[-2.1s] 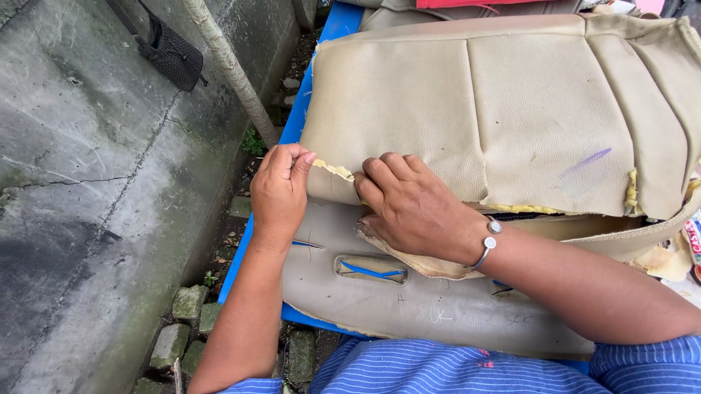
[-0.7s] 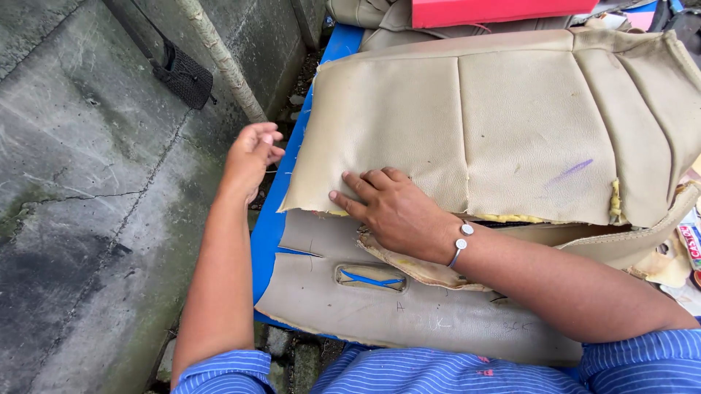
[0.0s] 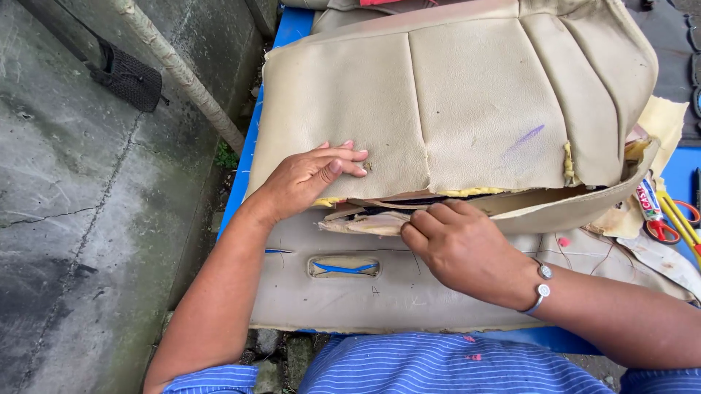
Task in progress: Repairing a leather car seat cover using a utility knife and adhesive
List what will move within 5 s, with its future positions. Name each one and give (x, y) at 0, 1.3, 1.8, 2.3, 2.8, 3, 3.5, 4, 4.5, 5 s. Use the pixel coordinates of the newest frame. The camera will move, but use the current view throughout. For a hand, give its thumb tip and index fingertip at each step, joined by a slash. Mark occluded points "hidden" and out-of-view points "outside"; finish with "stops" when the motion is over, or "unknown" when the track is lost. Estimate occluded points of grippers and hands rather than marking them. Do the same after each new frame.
beige leather seat cover: (449, 120) (444, 104) (444, 97) (437, 110) (435, 109) (436, 104) (438, 107) (432, 105) (435, 101) (425, 103)
left hand: (343, 160)/(365, 175) (364, 171)/(350, 177) (464, 197)/(479, 139) (467, 164)/(470, 133) (460, 128)/(441, 123) (460, 130)/(442, 125) (463, 131)/(444, 126) (456, 132)/(441, 132) stops
right hand: (415, 237)/(412, 234) (458, 142)/(467, 143) (461, 140)/(467, 139) (605, 151)/(612, 151) (580, 116)/(588, 107) (602, 111)/(606, 110) (635, 91)/(636, 74) (567, 71)/(574, 63) (575, 73)/(589, 66) (560, 47)/(572, 44)

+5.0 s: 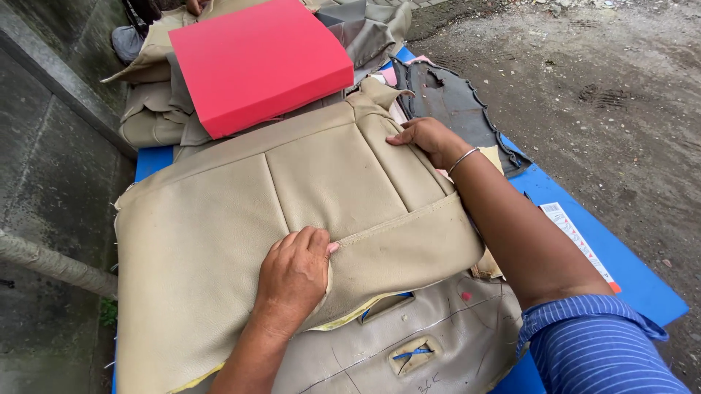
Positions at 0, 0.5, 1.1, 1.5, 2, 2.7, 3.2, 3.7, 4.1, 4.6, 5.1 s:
left hand: (333, 243)/(322, 250) (336, 241)/(320, 243) (339, 241)/(322, 241) (340, 243)/(322, 246) (341, 242)/(325, 243) (342, 236)/(328, 238) (338, 236)/(323, 239) (337, 234)/(321, 237) (337, 233)/(320, 236) (338, 232)/(321, 236) (312, 227)/(304, 229)
right hand: (387, 141)/(397, 130) (442, 146)/(451, 147) (438, 194)/(447, 179) (430, 150)/(444, 131) (406, 147)/(408, 150) (407, 159)/(423, 152) (418, 164)/(432, 152) (443, 156)/(446, 142) (435, 211)/(451, 188) (439, 197)/(458, 157) (344, 243)/(346, 232)

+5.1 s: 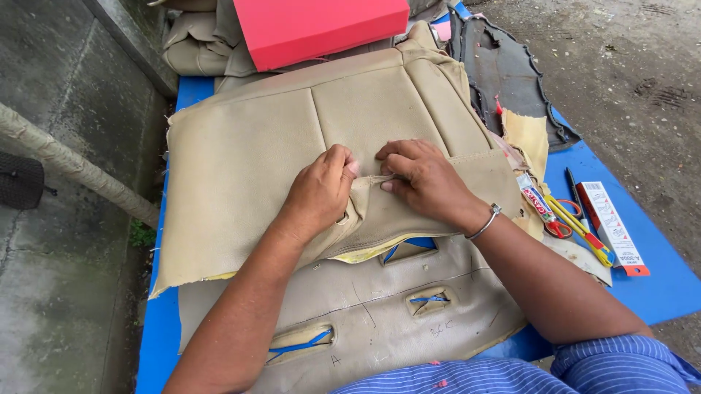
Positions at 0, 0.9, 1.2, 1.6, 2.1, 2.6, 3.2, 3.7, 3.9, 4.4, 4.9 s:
beige leather seat cover: (334, 153) (341, 159) (340, 158) (339, 159) (339, 159) (341, 159) (345, 160) (341, 160) (340, 161) (346, 163) (355, 124)
left hand: (357, 163)/(348, 165) (316, 200)/(300, 204) (307, 202)/(294, 205) (250, 249)/(258, 247) (267, 271)/(258, 258) (242, 222)/(234, 217) (357, 272)/(334, 191) (340, 268)/(333, 188) (348, 274)/(333, 187) (341, 263)/(338, 193) (344, 185)/(312, 125)
right hand: (383, 186)/(387, 176) (357, 200)/(361, 184) (345, 181)/(352, 175) (345, 182)/(354, 177) (345, 182)/(352, 178) (351, 167)/(360, 164) (363, 182)/(359, 153) (393, 286)/(393, 263) (367, 264)/(392, 251) (402, 256)/(394, 207) (401, 136)/(404, 133)

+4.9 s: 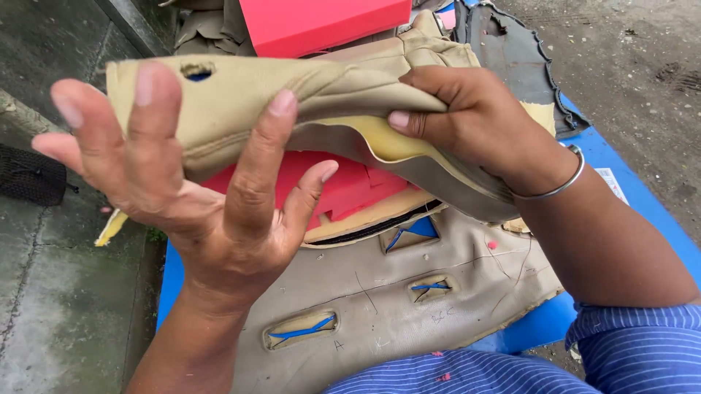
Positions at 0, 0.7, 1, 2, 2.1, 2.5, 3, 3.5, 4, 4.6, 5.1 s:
beige leather seat cover: (340, 109) (413, 117) (365, 127) (353, 140) (348, 144) (348, 140) (338, 140) (331, 145) (327, 151) (327, 152) (329, 131)
adhesive tube with red nozzle: (536, 185) (536, 185) (536, 185) (536, 185) (536, 185) (536, 185) (536, 185) (536, 185) (537, 183) (560, 109) (433, 115)
small red tube cap: hidden hidden hidden hidden hidden hidden hidden hidden hidden (537, 173) (374, 143)
left hand: (327, 167)/(295, 110) (441, 69)/outside outside (258, 93)/(281, 74) (265, 159)/(289, 131) (363, 147)/(358, 119) (363, 152)/(361, 154) (356, 154)/(352, 138) (356, 145)/(355, 146) (356, 150)/(355, 145) (372, 150)/(375, 149)
right hand: (388, 121)/(392, 119) outside outside (417, 75)/(417, 75) (406, 114)/(416, 115) (379, 135)/(379, 120) (377, 144)/(382, 143) (436, 112)/(427, 100) (555, 201)/(555, 195) (559, 141)/(542, 131) (401, 135)/(401, 118)

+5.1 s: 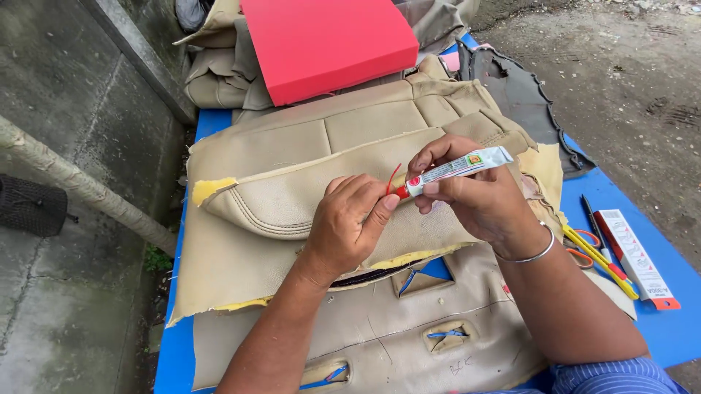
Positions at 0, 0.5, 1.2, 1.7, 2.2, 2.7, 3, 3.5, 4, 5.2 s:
adhesive tube with red nozzle: (458, 169) (567, 115) (561, 122) (505, 142) (499, 143) (434, 174) (444, 170) (418, 200) (404, 222) (416, 185)
small red tube cap: (391, 188) (387, 188) (394, 221) (398, 242) (377, 291) stops
left hand: (394, 200)/(396, 197) (382, 198)/(376, 203) (419, 309)/(450, 296) (384, 241)/(404, 236) (395, 215)/(403, 208) (371, 187)/(368, 182) (365, 189)/(361, 195) (356, 188)/(357, 192) (354, 184)/(354, 189) (360, 186)/(360, 191)
right hand: (425, 187)/(423, 169) (550, 131)/(542, 115) (536, 137)/(530, 118) (481, 162)/(475, 139) (471, 165)/(467, 140) (405, 193)/(406, 177) (415, 185)/(415, 171) (382, 210)/(384, 195) (374, 219)/(368, 213) (388, 193)/(399, 188)

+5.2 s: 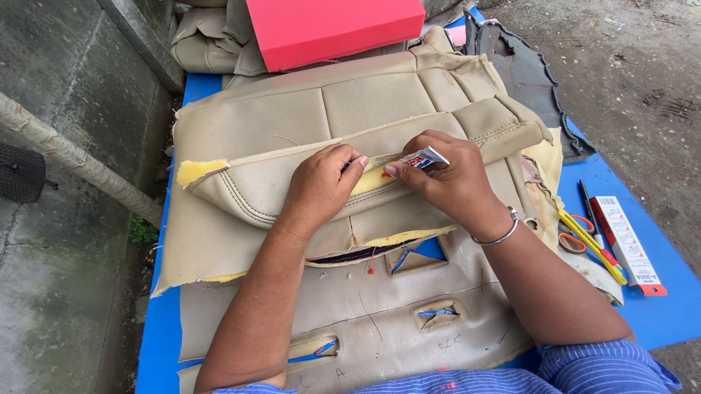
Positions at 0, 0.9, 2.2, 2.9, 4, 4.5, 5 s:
adhesive tube with red nozzle: (421, 161) (420, 155) (432, 149) (395, 197) (401, 179) (397, 184) (397, 184)
left hand: (361, 159)/(361, 165) (355, 185)/(352, 169) (348, 167)/(347, 171) (343, 161)/(343, 165) stops
right hand: (391, 167)/(403, 162) (393, 163)/(396, 157) (411, 151)/(417, 147) (373, 189)/(363, 182) (381, 173)/(371, 164) (375, 178)/(366, 168) (376, 175)/(366, 169)

